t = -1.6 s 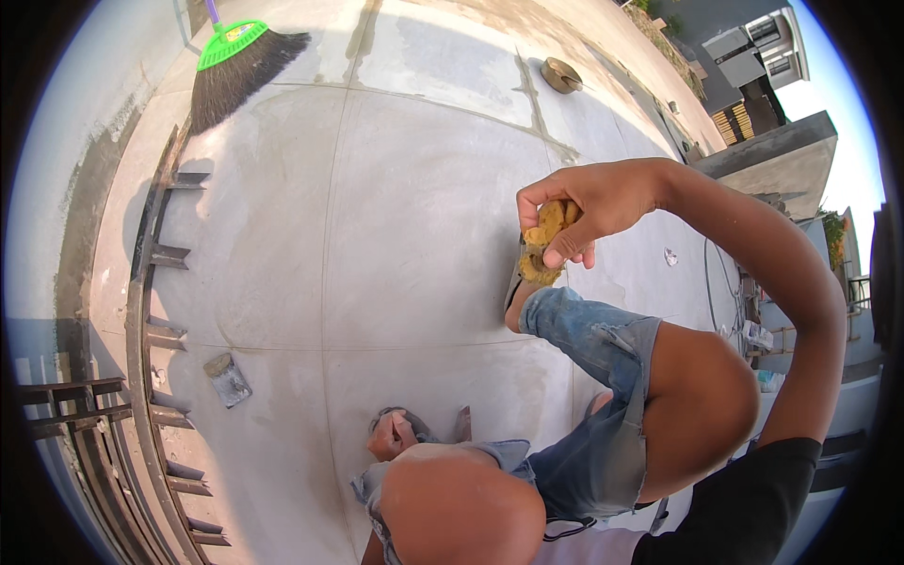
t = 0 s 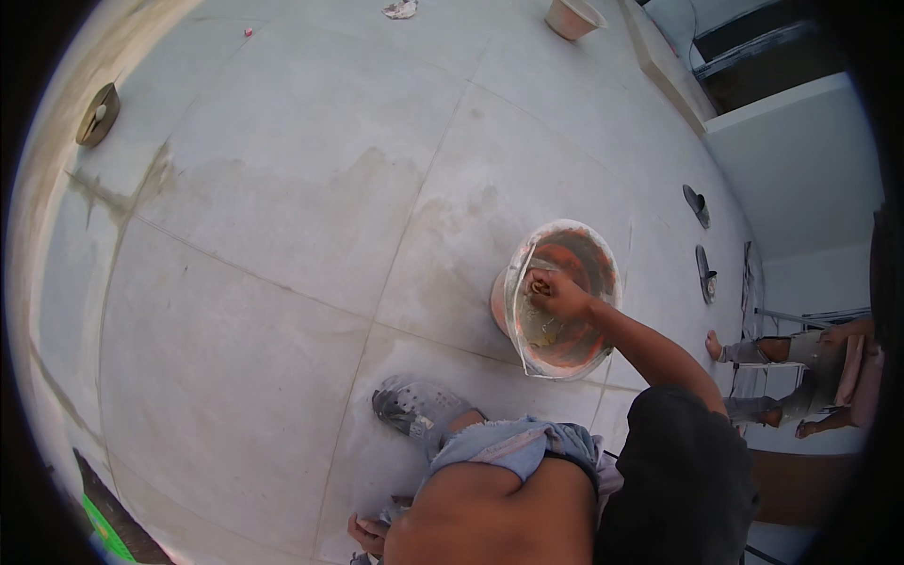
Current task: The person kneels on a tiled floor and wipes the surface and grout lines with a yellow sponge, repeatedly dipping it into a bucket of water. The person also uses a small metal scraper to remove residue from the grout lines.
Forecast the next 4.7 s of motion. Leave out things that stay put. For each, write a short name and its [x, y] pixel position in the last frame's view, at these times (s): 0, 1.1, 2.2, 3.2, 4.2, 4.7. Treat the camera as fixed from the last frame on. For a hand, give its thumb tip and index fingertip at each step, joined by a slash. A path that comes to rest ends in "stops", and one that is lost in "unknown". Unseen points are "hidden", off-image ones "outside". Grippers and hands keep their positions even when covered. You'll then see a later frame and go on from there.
yellow sponge: [540, 287] hidden hidden hidden hidden [612, 323]
left hand: [358, 516]/[356, 512] [365, 509]/[360, 504] [446, 492]/[415, 474] [296, 536]/[295, 530] [193, 424]/[190, 419] [195, 425]/[195, 418]
right hand: [532, 296]/[524, 289] [531, 288]/[512, 270] [530, 296]/[520, 281] [543, 317]/[521, 291] [580, 321]/[578, 313] [616, 294]/[614, 289]

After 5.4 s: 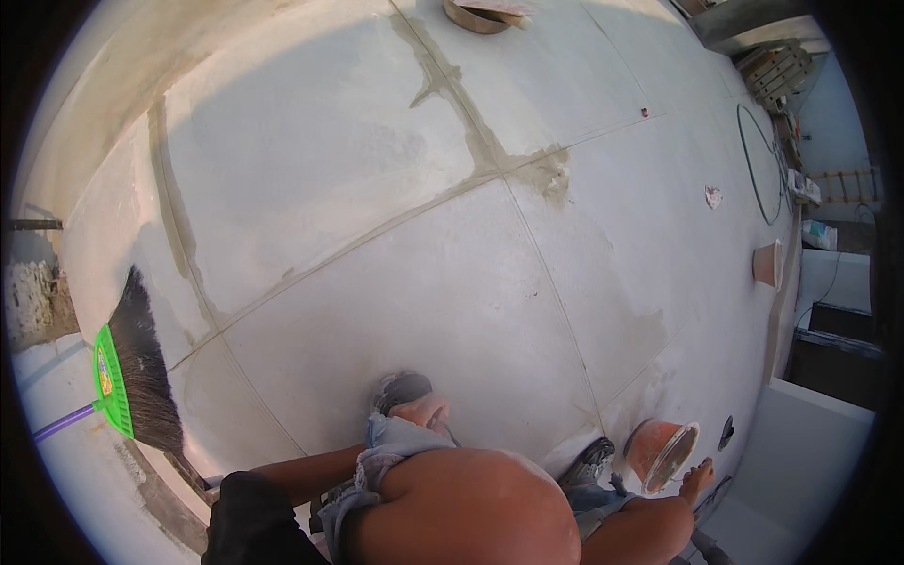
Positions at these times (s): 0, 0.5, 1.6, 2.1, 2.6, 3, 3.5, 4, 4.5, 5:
yellow sponge: [654, 437] [641, 372] [386, 361] [430, 362] [542, 205] [572, 171] [524, 187] [590, 158] [531, 173] [572, 188]
left hand: [463, 479]/[472, 474] [459, 390]/[461, 375] [356, 384]/[356, 364] [403, 377]/[401, 364] [360, 378]/[360, 370] [366, 376]/[367, 367] [368, 376]/[366, 367] [370, 378]/[368, 367] stops
right hand: [711, 458]/[703, 461] [643, 372]/[640, 335] [373, 321]/[356, 326] [453, 355]/[443, 351] [545, 194]/[539, 184] [575, 190]/[588, 154] [523, 209]/[529, 172] [599, 155]/[591, 147] [525, 197]/[530, 163] [586, 176]/[576, 177]

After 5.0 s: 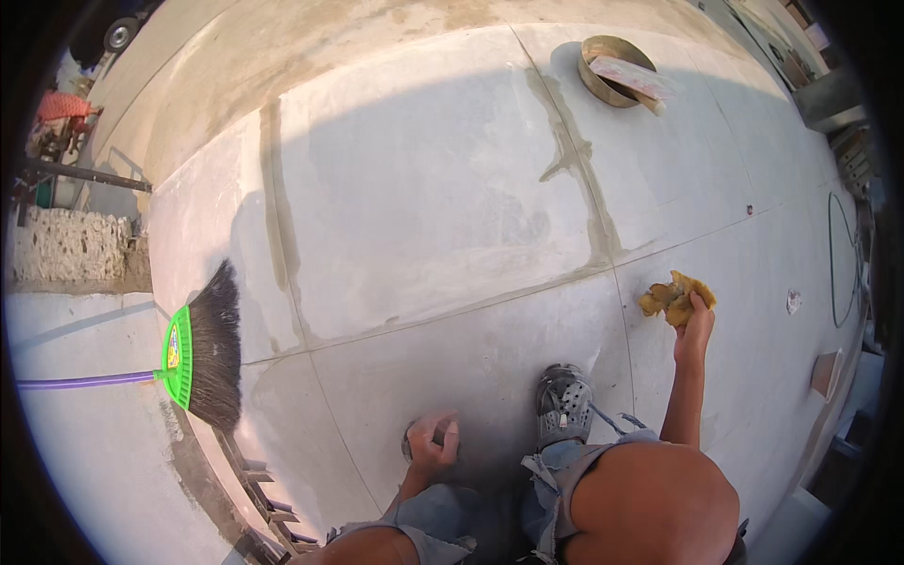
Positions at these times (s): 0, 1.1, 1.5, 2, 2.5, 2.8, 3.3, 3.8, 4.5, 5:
yellow sponge: [678, 297] [568, 313] [579, 285] [585, 290] [678, 257] [634, 266] [560, 280] [459, 304] [329, 397] [384, 385]
left hand: [450, 423]/[450, 414] [447, 417]/[446, 409] [443, 417]/[444, 409] [438, 418]/[441, 410] [442, 425]/[443, 413] [445, 429]/[445, 416] [461, 431]/[462, 417] [470, 436]/[471, 419] [460, 460]/[461, 455] [375, 445]/[372, 426]
right hand: [694, 290]/[684, 286] [573, 298]/[567, 292] [561, 302]/[587, 275] [597, 310]/[592, 288] [677, 276]/[684, 254] [623, 285]/[635, 257] [553, 306]/[556, 270] [461, 329]/[445, 298] [339, 416]/[316, 408] [377, 373]/[371, 375]

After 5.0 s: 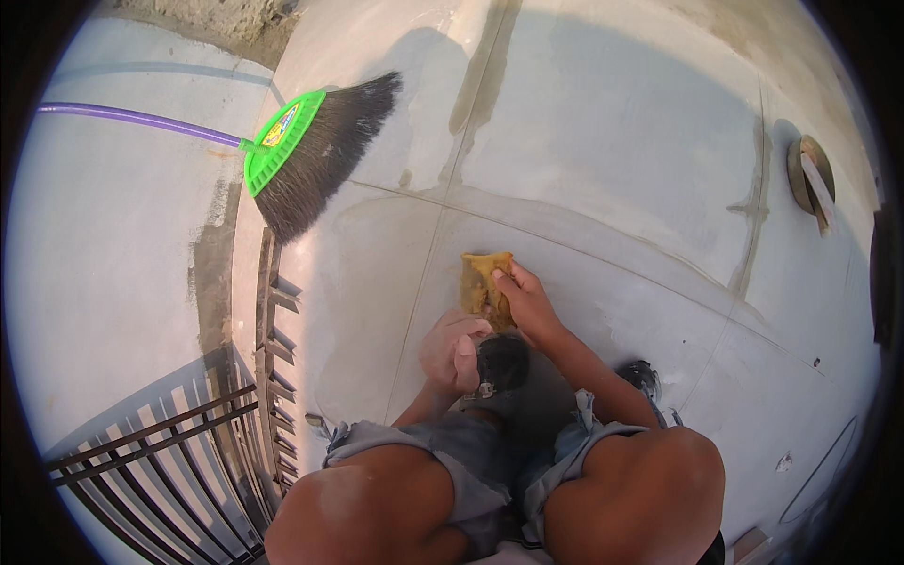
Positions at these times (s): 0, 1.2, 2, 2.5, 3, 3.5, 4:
yellow sponge: [487, 285] [376, 198] [433, 214] [430, 215] [410, 209] [573, 254] [660, 291]
left hand: [469, 340]/[477, 319] [381, 192]/[364, 177] [432, 224]/[424, 193] [432, 225]/[421, 192] [419, 219]/[401, 186] [559, 261]/[582, 230] [650, 294]/[673, 281]
right hand: [491, 271]/[478, 269] [631, 355]/[627, 346] [629, 356]/[624, 345] [630, 355]/[624, 345] [627, 353]/[621, 343] [627, 357]/[623, 347] [615, 357]/[611, 348]

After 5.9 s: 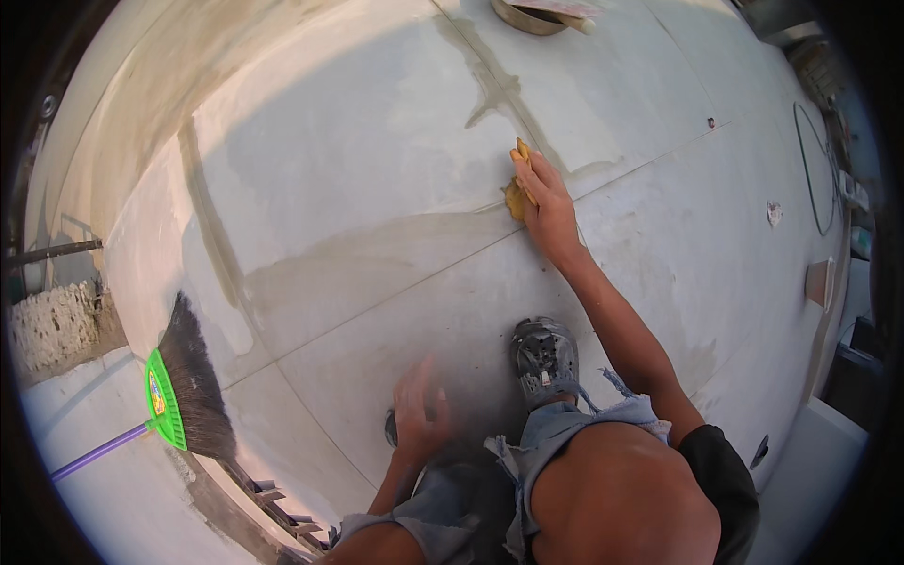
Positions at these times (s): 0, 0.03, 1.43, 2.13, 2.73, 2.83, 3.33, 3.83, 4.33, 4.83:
yellow sponge: [517, 181] [519, 178] [409, 303] [409, 133] [472, 170] [505, 201] [546, 224] [584, 177] [570, 158] [574, 143]
left hand: [447, 393]/[427, 357] [441, 396]/[426, 365] [428, 392]/[427, 379] stops
right hand: [517, 200]/[508, 173] [519, 195]/[508, 168] [433, 293]/[409, 295] [426, 156]/[404, 146] [491, 180]/[468, 165] [513, 202]/[493, 189] [552, 228]/[534, 215] [593, 187]/[578, 169] [598, 166]/[582, 145] [576, 165]/[561, 145]

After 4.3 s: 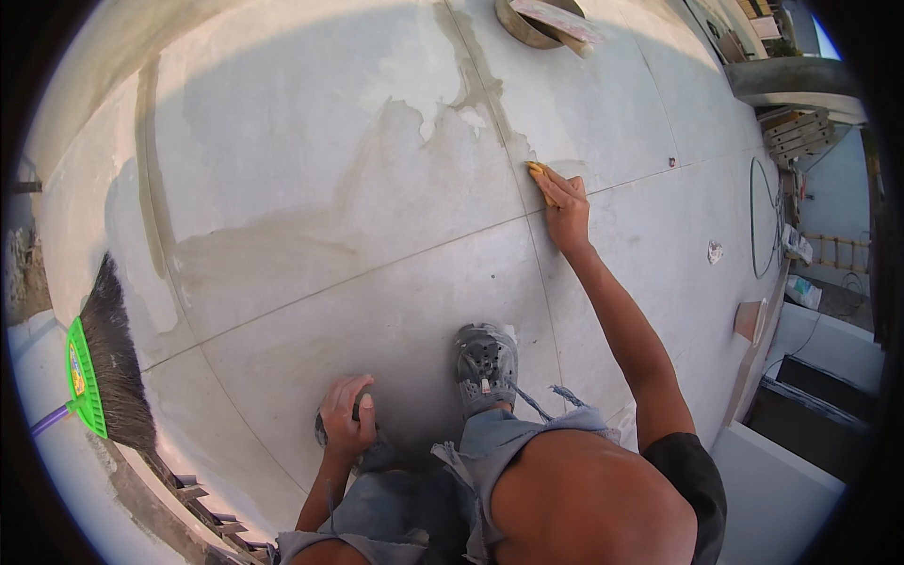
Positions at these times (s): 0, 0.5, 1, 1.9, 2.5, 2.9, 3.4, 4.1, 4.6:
yellow sponge: [538, 174] [547, 160] [364, 224] [273, 368] [290, 363] [331, 368] [397, 343] [405, 360] [405, 440]
small metal scraper: hidden hidden hidden [313, 552] [313, 552] [313, 552] [313, 552] [326, 543] [272, 477]
left hand: [368, 395]/[368, 380] [369, 394]/[370, 380] [376, 394]/[375, 379] [356, 396]/[367, 387] [308, 375]/[296, 362] [341, 373]/[316, 355] [349, 385]/[344, 359] [336, 539]/[320, 555] [295, 483]/[277, 477]
right hand: [564, 187]/[554, 163] [543, 181]/[533, 159] [387, 240]/[360, 218] [304, 356]/[282, 362] [309, 358]/[288, 353] [338, 356]/[325, 335] [395, 319]/[387, 303] [408, 342]/[396, 324] [385, 438]/[362, 409]

